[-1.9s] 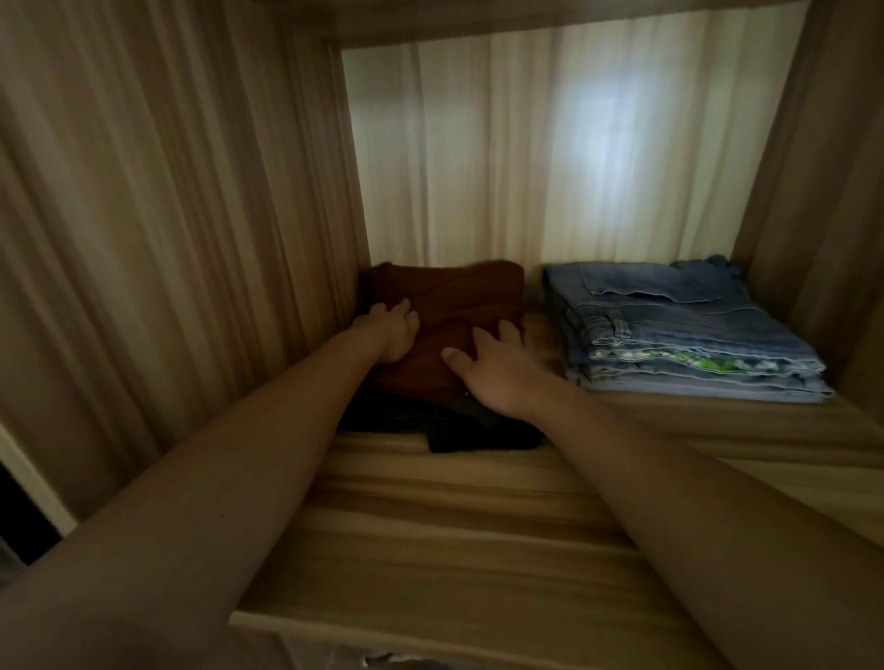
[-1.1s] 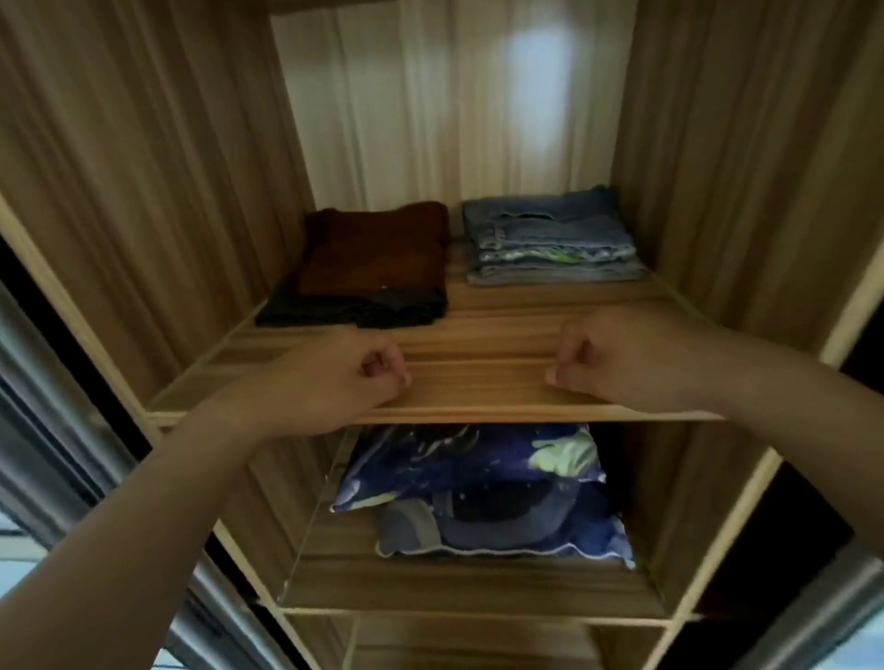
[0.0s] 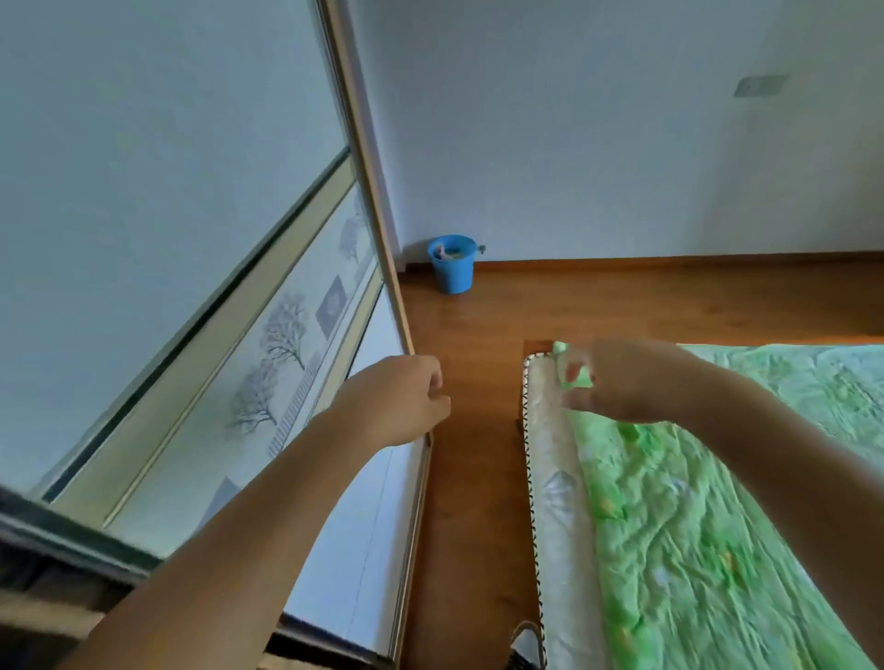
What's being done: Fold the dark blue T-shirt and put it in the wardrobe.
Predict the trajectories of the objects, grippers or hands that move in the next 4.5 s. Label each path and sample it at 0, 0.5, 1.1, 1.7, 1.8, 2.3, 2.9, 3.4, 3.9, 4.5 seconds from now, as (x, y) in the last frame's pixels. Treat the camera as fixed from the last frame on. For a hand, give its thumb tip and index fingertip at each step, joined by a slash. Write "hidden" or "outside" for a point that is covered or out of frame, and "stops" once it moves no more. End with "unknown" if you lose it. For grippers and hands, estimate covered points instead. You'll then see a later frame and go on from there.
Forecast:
left hand: (449, 394)/(442, 386) (517, 271)/(512, 269) (586, 185)/(587, 186) (583, 146)/(587, 148) (578, 139)/(582, 141) (593, 111)/(598, 113) (778, 103)/(788, 105) outside outside outside
right hand: (554, 398)/(563, 384) (612, 282)/(617, 280) (636, 192)/(643, 196) (620, 152)/(630, 156) (611, 147)/(622, 151) (615, 119)/(626, 126) (803, 108)/(815, 119) outside outside outside

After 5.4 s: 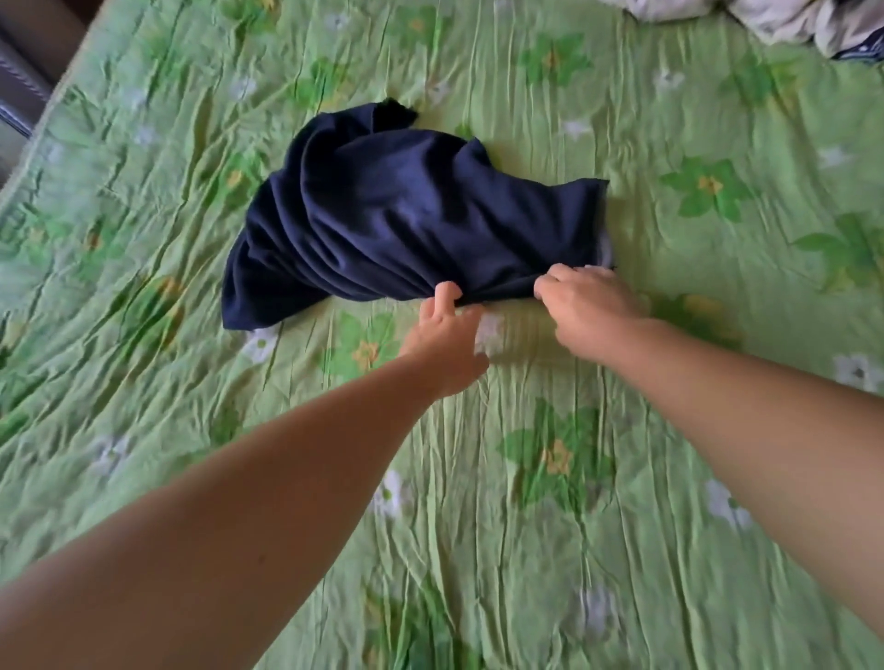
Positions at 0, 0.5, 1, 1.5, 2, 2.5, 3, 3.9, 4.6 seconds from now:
dark blue and grey sleeveless T-shirt: (412, 221) (373, 252) hidden hidden hidden hidden hidden outside (516, 469)
left hand: (479, 354)/(478, 315) (511, 422)/(515, 425) unknown
right hand: (573, 311)/(542, 294) (575, 346)/(532, 286) unknown

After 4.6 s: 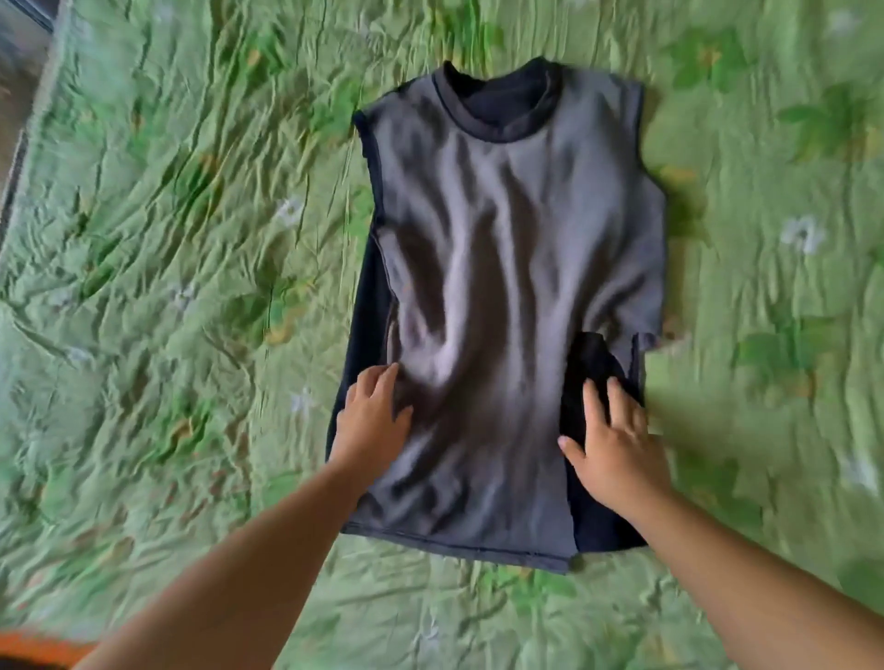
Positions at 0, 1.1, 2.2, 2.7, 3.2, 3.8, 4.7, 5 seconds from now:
dark blue and grey sleeveless T-shirt: (500, 318) (488, 363) (486, 375) (487, 316) (490, 249) (505, 366) (506, 439) (510, 437)
left hand: (409, 409)/(392, 368) (336, 458)/(338, 461) (293, 563)/(326, 521) (283, 401)/(292, 387) (400, 361)/(409, 307) (412, 478)/(418, 454) (389, 432)/(381, 409) (374, 394)/(368, 387)
right hand: (562, 437)/(592, 388) (551, 522)/(569, 531) (654, 599)/(618, 539) (662, 409)/(674, 412) (552, 370)/(533, 331) (572, 487)/(550, 478) (510, 418)/(529, 411) (535, 383)/(557, 378)

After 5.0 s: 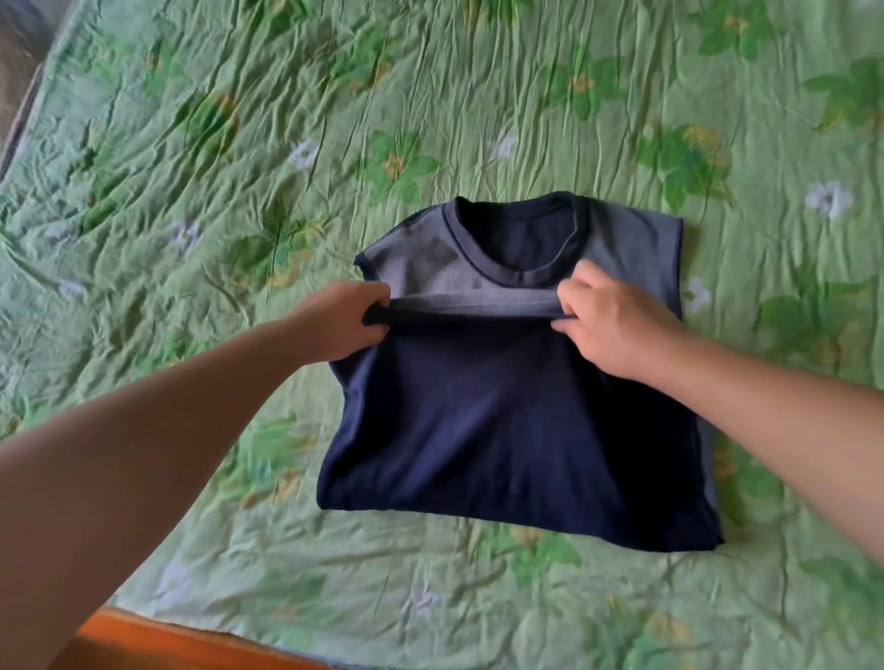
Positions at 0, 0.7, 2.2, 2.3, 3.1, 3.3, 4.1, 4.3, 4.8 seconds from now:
dark blue and grey sleeveless T-shirt: (522, 380) (517, 325) (594, 322) (603, 315) (612, 333) (580, 361) (545, 401) stops
left hand: (379, 330)/(374, 321) (445, 367)/(434, 315) (651, 434)/(632, 391) (673, 473)/(669, 414) (575, 424)/(556, 417) (473, 386)/(465, 371) (442, 446)/(456, 412) (431, 424)/(442, 408) (495, 480)/(480, 449)
right hand: (551, 326)/(577, 317) (565, 360)/(575, 307) (680, 275)/(630, 269) (718, 321)/(662, 299) (605, 273)/(627, 244) (649, 315)/(659, 303) (630, 466)/(623, 458) (653, 476)/(648, 475) (581, 486)/(602, 487)

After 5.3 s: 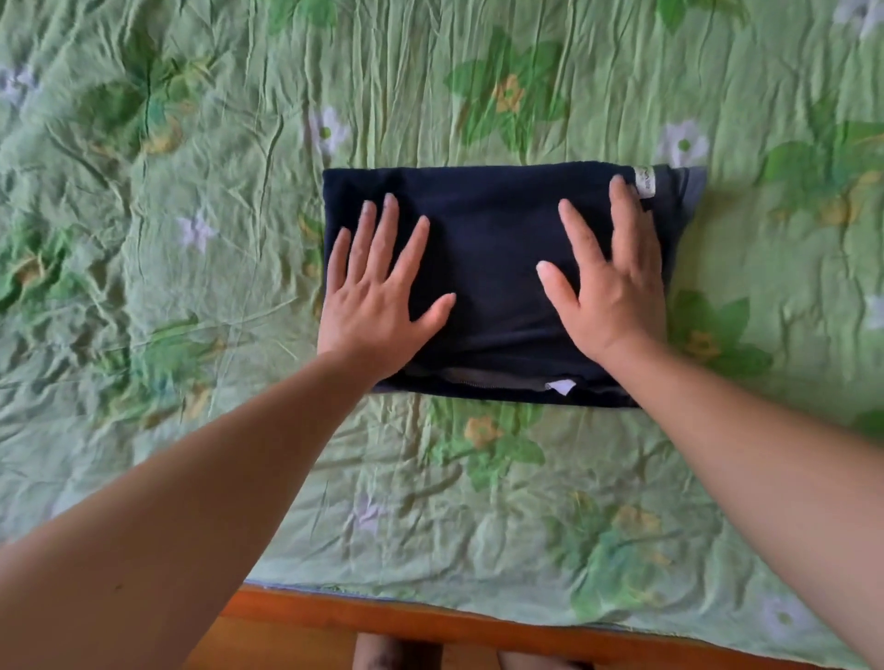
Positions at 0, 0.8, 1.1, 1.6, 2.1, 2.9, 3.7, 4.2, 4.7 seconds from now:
dark blue and grey sleeveless T-shirt: (500, 280) (558, 300) hidden hidden hidden hidden hidden hidden hidden
left hand: (448, 296)/(418, 219) (387, 263)/(425, 175) unknown
right hand: (546, 260)/(570, 206) (738, 334)/(738, 296) unknown

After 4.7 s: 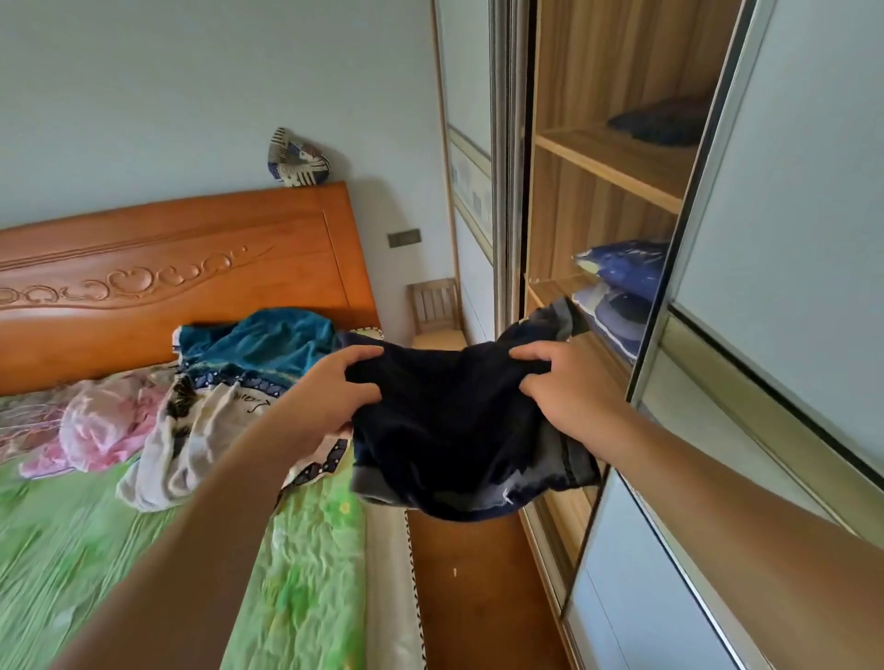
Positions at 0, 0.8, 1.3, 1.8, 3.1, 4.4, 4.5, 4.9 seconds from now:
dark blue and grey sleeveless T-shirt: (463, 421) (493, 157) (612, 86) (678, 64) (695, 96) (638, 72) stops
metal-framed sliding wardrobe door: (515, 187) (515, 187) (515, 187) (515, 187) (515, 187) (467, 63) (471, 67) (479, 83)
left hand: (378, 395)/(390, 351) (442, 120)/(458, 97) (545, 61)/(557, 42) (619, 64)/(624, 55) (686, 90)/(703, 85) (504, 134)/(513, 112) (505, 139)/(514, 114) (509, 145)/(518, 123)
right hand: (527, 375)/(509, 343) (560, 91)/(557, 90) (690, 23)/(692, 14) outside (687, 86)/(740, 93) (493, 81)/(497, 69) (496, 81)/(501, 73) (507, 75)/(510, 73)

